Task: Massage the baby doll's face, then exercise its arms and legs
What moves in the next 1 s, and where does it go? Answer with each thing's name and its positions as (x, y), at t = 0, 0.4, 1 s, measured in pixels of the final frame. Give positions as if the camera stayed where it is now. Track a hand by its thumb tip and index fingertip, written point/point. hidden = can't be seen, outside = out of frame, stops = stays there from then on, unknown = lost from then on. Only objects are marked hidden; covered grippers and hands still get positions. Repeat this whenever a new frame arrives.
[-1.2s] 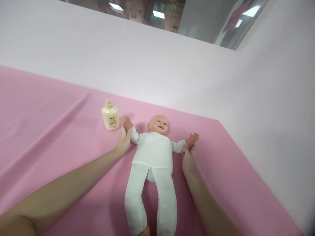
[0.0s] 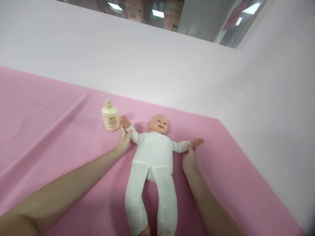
left hand: (131, 126)/(128, 119) (144, 137)/(144, 128) (144, 140)/(147, 132)
right hand: (187, 143)/(194, 137) (171, 146)/(172, 137) (171, 147)/(173, 136)

